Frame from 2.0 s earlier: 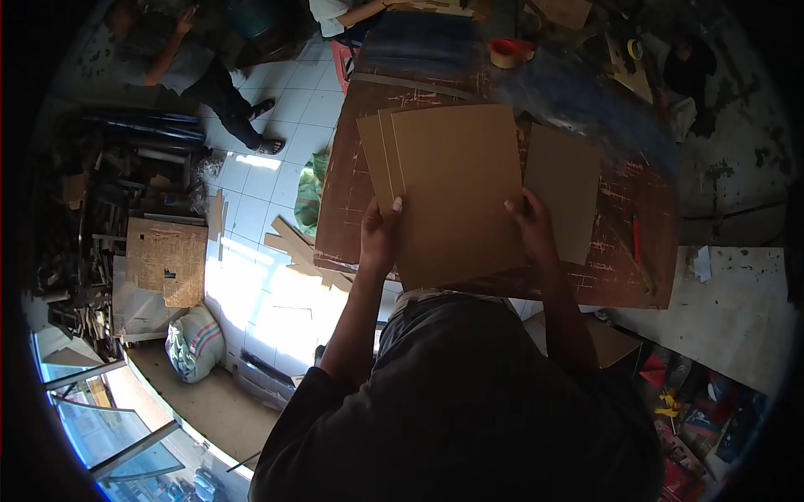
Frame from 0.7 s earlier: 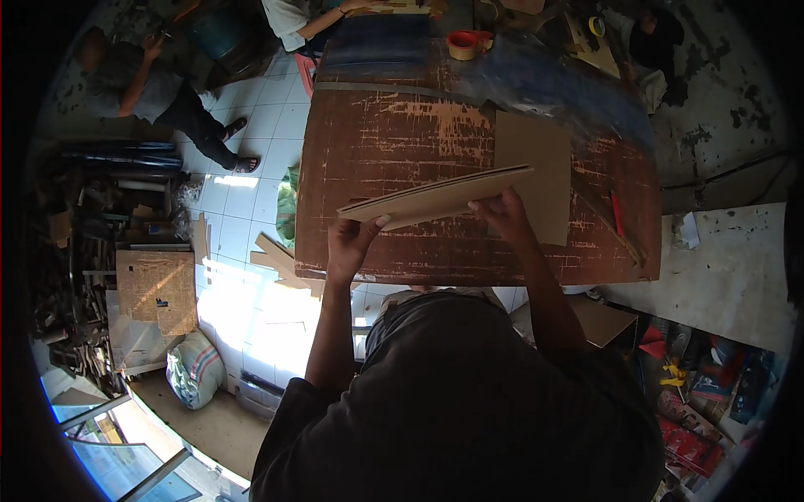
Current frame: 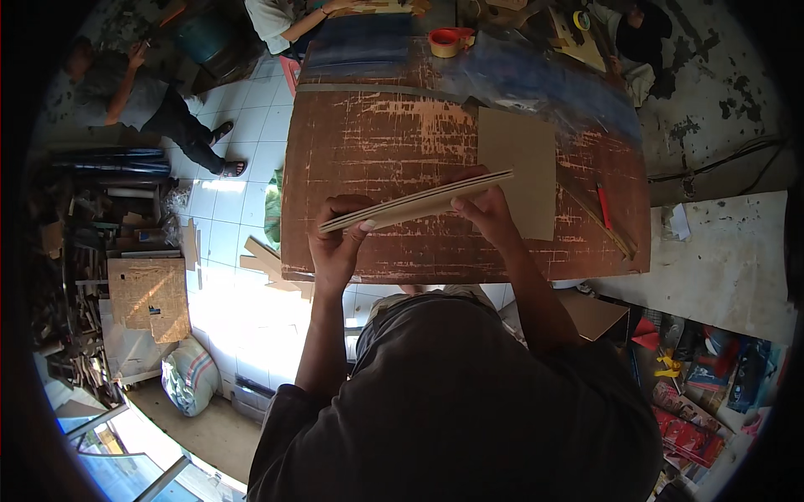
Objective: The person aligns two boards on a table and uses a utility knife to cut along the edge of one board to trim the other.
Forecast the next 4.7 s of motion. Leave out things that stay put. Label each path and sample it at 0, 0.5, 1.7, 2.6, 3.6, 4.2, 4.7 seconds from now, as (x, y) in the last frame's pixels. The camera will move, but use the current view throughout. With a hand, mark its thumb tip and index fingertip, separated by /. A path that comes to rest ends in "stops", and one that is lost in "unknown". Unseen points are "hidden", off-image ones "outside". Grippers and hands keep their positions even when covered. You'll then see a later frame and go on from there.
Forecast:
stack of brown boards: (418, 203) (409, 205) (417, 201) (418, 202) (402, 204) (400, 205) (376, 194)
left hand: (372, 220)/(362, 204) (377, 221)/(372, 210) (369, 222)/(367, 215) (375, 228)/(370, 218) (341, 218)/(336, 213) (351, 219)/(348, 215) (338, 160)/(337, 168)
right hand: (457, 201)/(460, 179) (493, 194)/(475, 165) (486, 185)/(478, 177) (489, 183)/(482, 181) (492, 178)/(488, 173) (494, 179)/(489, 175) (466, 176)/(468, 188)

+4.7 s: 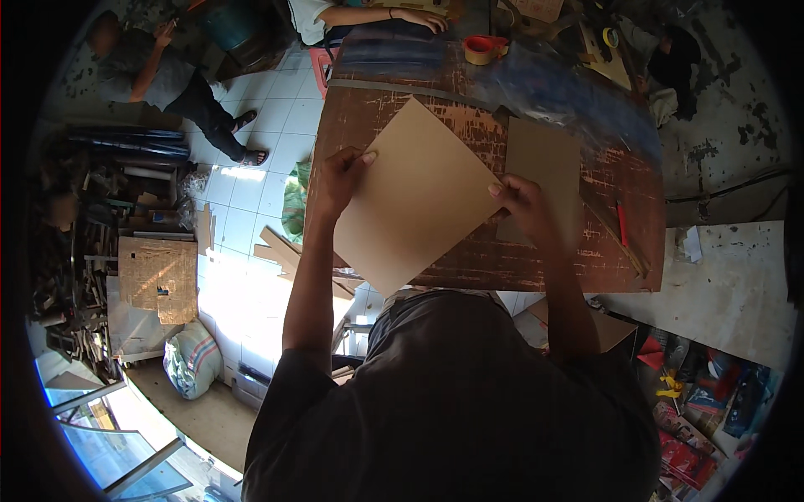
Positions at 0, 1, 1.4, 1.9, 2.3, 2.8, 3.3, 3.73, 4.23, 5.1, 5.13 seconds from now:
stack of brown boards: (412, 195) (397, 218) (394, 195) (380, 239) (351, 329) (328, 420) (342, 405) stops
left hand: (369, 158)/(367, 165) (385, 177)/(381, 177) (350, 168)/(353, 176) (342, 262)/(351, 255) (343, 367)/(350, 359) (330, 456)/(337, 448) (364, 361)/(357, 354) (668, 379)/(676, 372) (723, 389)/(735, 366) (533, 246)/(537, 230) (521, 247)/(524, 232)
right hand: (496, 184)/(496, 195) (473, 229)/(474, 237) (444, 225)/(437, 227) (443, 221)/(436, 225) (418, 273)/(413, 280) (436, 253)/(434, 260) (448, 260)/(447, 265) (508, 246)/(502, 249) (564, 213)/(581, 205) (560, 195)/(558, 198) (565, 195)/(561, 198)

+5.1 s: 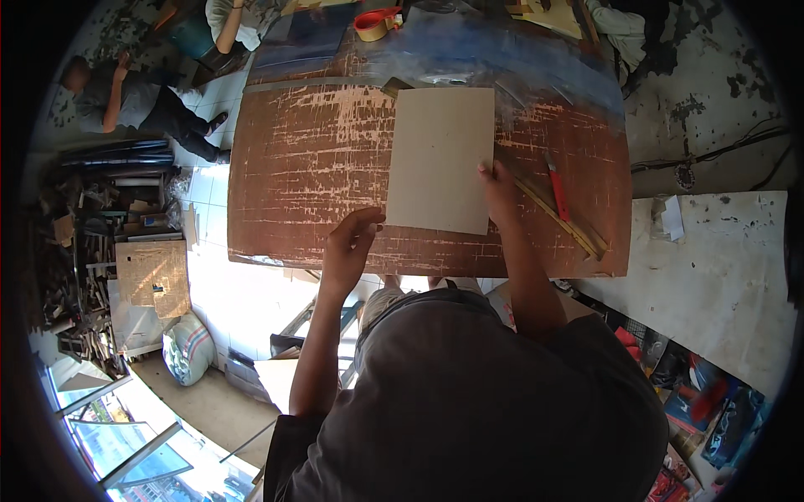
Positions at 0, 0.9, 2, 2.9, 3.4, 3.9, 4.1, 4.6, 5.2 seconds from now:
grey-brown template board: (441, 159) (600, 169) (595, 165) stops
red utility knife: (557, 192) (557, 192) (553, 185) (547, 187) (551, 180) (553, 180) (544, 192) (602, 218) (599, 220)
long wooden stick: (516, 174) (516, 174) (516, 174) (501, 158) (504, 160) (506, 160) (495, 164) (567, 173) (574, 178)
left hand: (373, 229)/(379, 212) (373, 250)/(376, 239) (395, 247)/(398, 237) (397, 247)/(400, 237) (391, 247)/(394, 236) (393, 247)/(395, 237) (393, 247)/(395, 237) (401, 242)/(403, 233) (401, 243)/(404, 234)
right hand: (477, 165)/(478, 168) (634, 163)/(637, 166) (544, 211)/(565, 199) (545, 211)/(562, 201) (551, 198)/(566, 200) (552, 191)/(561, 198) (546, 200)/(552, 209) (592, 227)/(594, 238) (592, 231)/(602, 238)

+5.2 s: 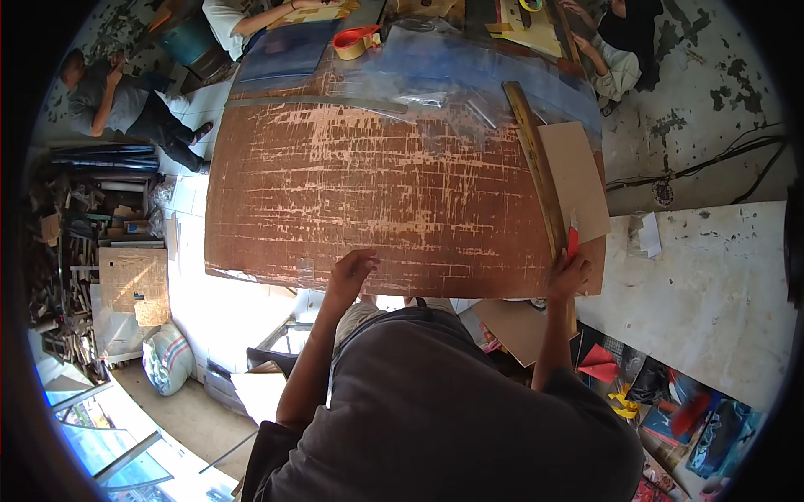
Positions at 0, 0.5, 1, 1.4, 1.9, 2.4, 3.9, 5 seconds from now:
red utility knife: (573, 238) (531, 208) (526, 207) (531, 214) stops
long metal ruler: (308, 99) (308, 99) (308, 99) (308, 99) (312, 121) (564, 227) (575, 198) (575, 198)
long brown board: (514, 328) (514, 328) (514, 328) (514, 328) (514, 328) (514, 328) (524, 332) (548, 390)
left hand: (369, 263)/(373, 254) (366, 264)/(370, 254) (354, 264)/(357, 255) (343, 272)/(345, 262) (327, 255)/(331, 248) (354, 249)/(362, 242) (389, 244)/(396, 236) (350, 240)/(360, 236)
right hand: (566, 250)/(576, 256) (527, 220)/(542, 216) (513, 194)/(531, 187) (377, 114)/(374, 98) (396, 136)/(397, 128) (568, 263)/(574, 256) (530, 354)/(533, 359) outside/(671, 480)

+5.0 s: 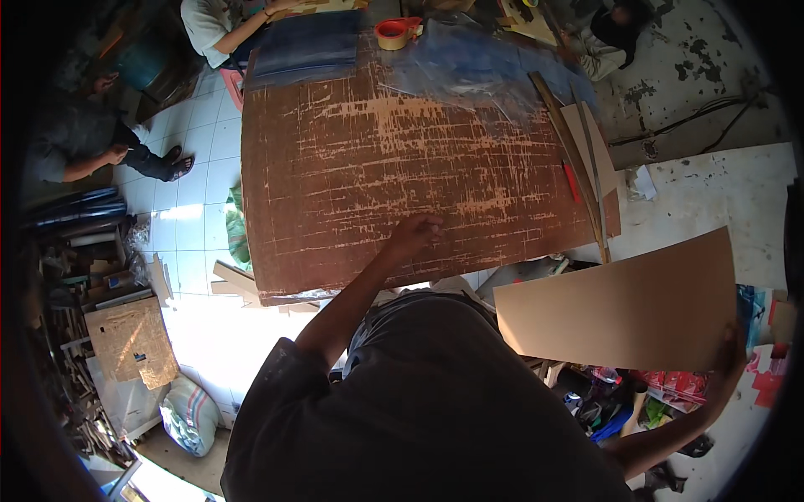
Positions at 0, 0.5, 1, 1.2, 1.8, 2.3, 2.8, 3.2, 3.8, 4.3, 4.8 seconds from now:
grey-brown template board: (588, 151) (588, 151) (588, 151) (588, 151) (588, 151) (588, 151) (588, 151) (585, 149) (591, 151) (597, 145) (622, 129)
long brown board: (622, 309) (611, 251) (589, 181) (519, 170) (419, 211) (440, 203) (469, 187) (407, 199) stops
left hand: (435, 227)/(440, 222) (445, 235)/(456, 243) (377, 213)/(414, 210) (329, 211)/(346, 205) (246, 255)/(258, 255) (252, 262)/(243, 262) (268, 263)/(244, 264) (278, 270)/(249, 268) (287, 267)/(252, 268) stops

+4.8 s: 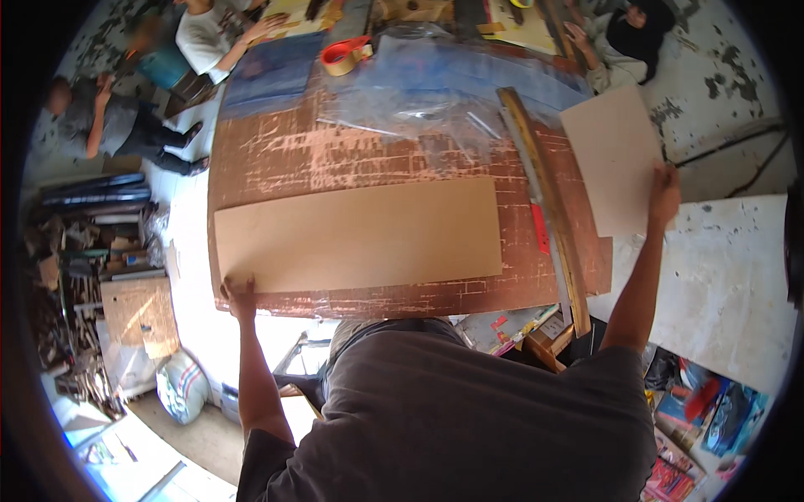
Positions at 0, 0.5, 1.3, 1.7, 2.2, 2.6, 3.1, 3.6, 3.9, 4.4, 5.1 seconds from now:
grey-brown template board: (616, 161) (419, 211) (270, 252) (259, 254) (261, 247) (262, 247) (266, 247) (266, 250) (258, 250) (268, 247) (266, 246)
left hand: (253, 277)/(227, 274) (245, 281)/(227, 276) (248, 288)/(229, 279) (247, 287)/(231, 279) (246, 289)/(232, 283) (246, 281)/(234, 277) (237, 238)/(229, 236) stops
right hand: (660, 166)/(666, 173) (484, 153)/(493, 146) (285, 199)/(289, 189) (285, 200)/(284, 190) (279, 205)/(280, 195) (280, 203)/(281, 193) (281, 203)/(281, 192) (279, 205)/(279, 195) (300, 246)/(294, 231) (342, 287)/(337, 271) (351, 289)/(341, 277)

